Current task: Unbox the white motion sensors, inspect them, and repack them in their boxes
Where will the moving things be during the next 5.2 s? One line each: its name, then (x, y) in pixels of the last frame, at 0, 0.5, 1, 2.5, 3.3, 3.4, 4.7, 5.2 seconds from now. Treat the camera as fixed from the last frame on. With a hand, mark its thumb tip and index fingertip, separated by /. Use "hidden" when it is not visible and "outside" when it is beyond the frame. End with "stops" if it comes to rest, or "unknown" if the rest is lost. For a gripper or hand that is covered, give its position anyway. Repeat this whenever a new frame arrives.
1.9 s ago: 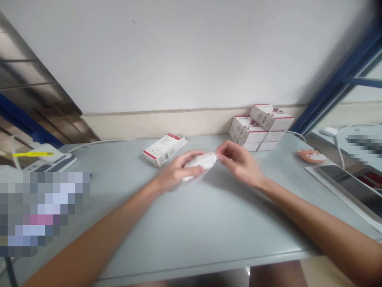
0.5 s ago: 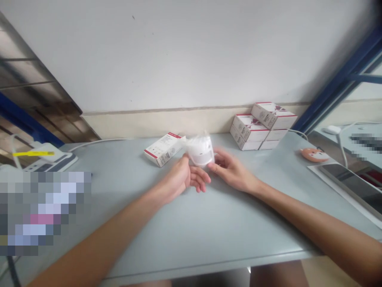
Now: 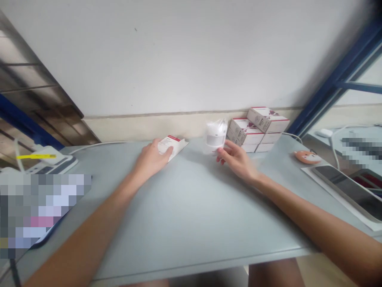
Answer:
white motion sensor in plastic wrap: (216, 135) (224, 131) (220, 134) hidden hidden hidden hidden hidden
red and white sensor box: (169, 148) (195, 156) (195, 154) (197, 152) (200, 160) (198, 164) (198, 167) (203, 169)
left hand: (172, 148)/(164, 142) (196, 166)/(195, 148) (198, 164)/(193, 148) (199, 164)/(191, 149) (204, 171)/(199, 149) (206, 173)/(199, 151) (204, 169)/(182, 150) (206, 170)/(203, 161)
right hand: (217, 148)/(214, 145) (224, 140)/(220, 140) (218, 145)/(216, 143) (224, 143)/(214, 152) (215, 170)/(201, 157) (214, 174)/(199, 163) (239, 142)/(237, 126) (215, 151)/(210, 144)

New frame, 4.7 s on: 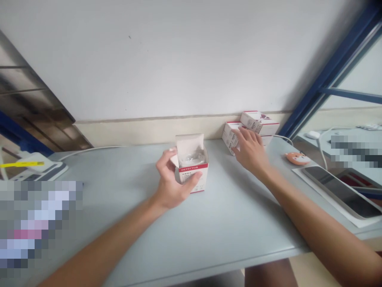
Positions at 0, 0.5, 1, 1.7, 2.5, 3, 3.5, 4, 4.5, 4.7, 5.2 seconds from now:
red and white sensor box: (193, 171) (197, 173) (197, 173) (196, 175) (184, 163) (167, 148) stops
red and white sensor box: (235, 134) (235, 134) (235, 134) (235, 134) (235, 134) (234, 136) (222, 137) (200, 163) (217, 171) (215, 176) (199, 166)
left hand: (199, 173)/(177, 155) (201, 174)/(198, 165) (204, 178)/(184, 160) (205, 180)/(200, 164) (201, 173)/(199, 155) (171, 157)/(174, 145) (175, 159)/(179, 148) (200, 169)/(189, 146) (208, 185)/(212, 167) (204, 183)/(217, 179) (209, 180)/(187, 162)
right hand: (234, 145)/(231, 130) (209, 156)/(204, 148) (213, 160)/(202, 160) (212, 172)/(201, 165) (198, 174)/(192, 163) (233, 146)/(235, 128) (224, 141)/(229, 134) (208, 162)/(207, 146) (226, 141)/(227, 154) (213, 157)/(212, 155) (217, 166)/(204, 166)

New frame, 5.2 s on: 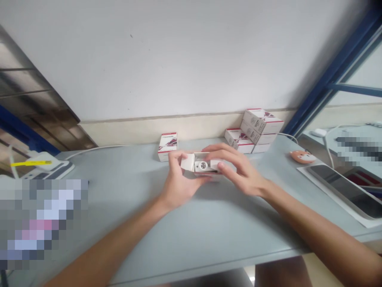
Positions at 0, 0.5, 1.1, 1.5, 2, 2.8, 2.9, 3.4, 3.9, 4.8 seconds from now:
red and white sensor box: (202, 165) (193, 163) (193, 157) (193, 158) (194, 158) (191, 156) (191, 157) (193, 157) (206, 167) (209, 157)
small white mounting bracket: (203, 166) (204, 161) (222, 140) (219, 165) stops
small packet of screws: hidden hidden (206, 155) (203, 155) (206, 155) (223, 155) (222, 159) hidden hidden hidden
left hand: (212, 178)/(190, 161) (200, 170)/(197, 165) (197, 166)/(191, 157) (194, 163)/(196, 159) (192, 165)/(201, 159) (193, 162)/(196, 156) (194, 163)/(197, 156) (194, 166)/(204, 156) (195, 174)/(217, 174) (201, 171)/(205, 152)
right hand: (219, 165)/(207, 165) (215, 161)/(204, 154) (223, 143)/(225, 141) (221, 150)/(217, 146) (215, 160)/(212, 155) (222, 155)/(224, 155) (222, 158)/(224, 157) (213, 160)/(206, 155) (217, 167)/(208, 161) (227, 139)/(226, 143)

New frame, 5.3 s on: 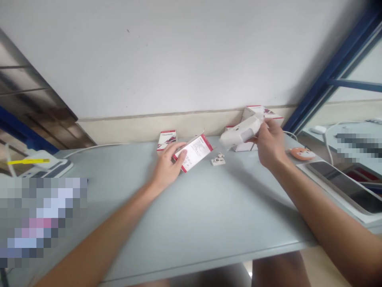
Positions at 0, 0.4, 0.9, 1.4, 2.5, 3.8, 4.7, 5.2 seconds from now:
white motion sensor with antenna: (241, 133) (229, 141) (213, 157) (212, 168) (204, 173) (208, 180) stops
clear plastic bag: (244, 131) (232, 138) (215, 153) (217, 154) (216, 141) (228, 139) stops
left hand: (185, 150)/(187, 146) (185, 152)/(185, 143) (214, 173)/(206, 152) (206, 162)/(216, 168) (198, 165)/(214, 168) (203, 162)/(212, 188) (203, 164)/(217, 187) (202, 171)/(216, 179)
right hand: (258, 116)/(256, 124) (241, 126)/(241, 134) (220, 140)/(220, 147) (230, 133)/(229, 141) (222, 143)/(218, 148) (292, 98)/(285, 114) (278, 104)/(276, 107) (279, 105)/(276, 108)

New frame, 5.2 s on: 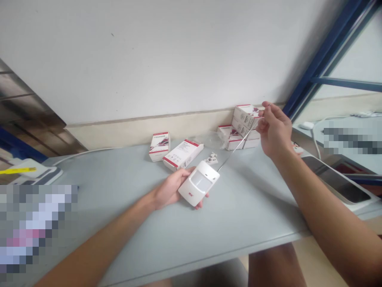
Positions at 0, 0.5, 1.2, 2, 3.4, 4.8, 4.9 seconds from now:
white motion sensor with antenna: (199, 183) (198, 184) (195, 181) (192, 175) (188, 168) (195, 170) (200, 164)
clear plastic bag: (217, 140) (217, 140) (217, 140) (217, 140) (215, 135) (204, 146) (205, 146)
left hand: (193, 172)/(207, 179) (193, 173)/(207, 178) (187, 172)/(202, 176) (183, 167)/(199, 161) (179, 162)/(193, 161) (196, 164)/(199, 158) (199, 167)/(202, 160)
right hand: (264, 104)/(262, 107) (262, 106)/(259, 109) (263, 106)/(267, 107) (232, 125)/(230, 125) (228, 135)/(228, 129) (202, 160)/(198, 159) (200, 163)/(199, 156)

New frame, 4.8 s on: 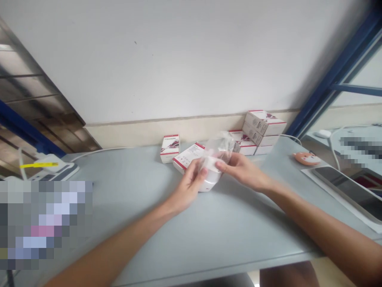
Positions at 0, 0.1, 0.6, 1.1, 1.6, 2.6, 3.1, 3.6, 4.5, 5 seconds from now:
white motion sensor with antenna: (208, 173) (214, 167) (213, 168) (213, 168) (214, 170) (199, 162) (195, 158) (197, 160) (207, 170) (208, 165)
clear plastic bag: (220, 150) (219, 150) (214, 161) (215, 164) (216, 166) (198, 164) (198, 161) (202, 159) (209, 169) (210, 164)
left hand: (211, 167)/(212, 162) (213, 170)/(215, 164) (212, 170)/(213, 160) (210, 171)/(213, 168) (214, 178)/(214, 177) (200, 156)/(203, 156) (189, 150)/(192, 148) (199, 159)/(187, 150) (213, 178)/(205, 166) (209, 169)/(204, 161)
right hand: (217, 163)/(211, 162) (214, 167)/(212, 160) (214, 188)/(210, 173) (218, 186)/(211, 177) (216, 191)/(208, 177) (211, 181)/(210, 180) (217, 165)/(221, 177) (219, 155)/(220, 160) (219, 162)/(222, 164) (222, 153)/(226, 160)

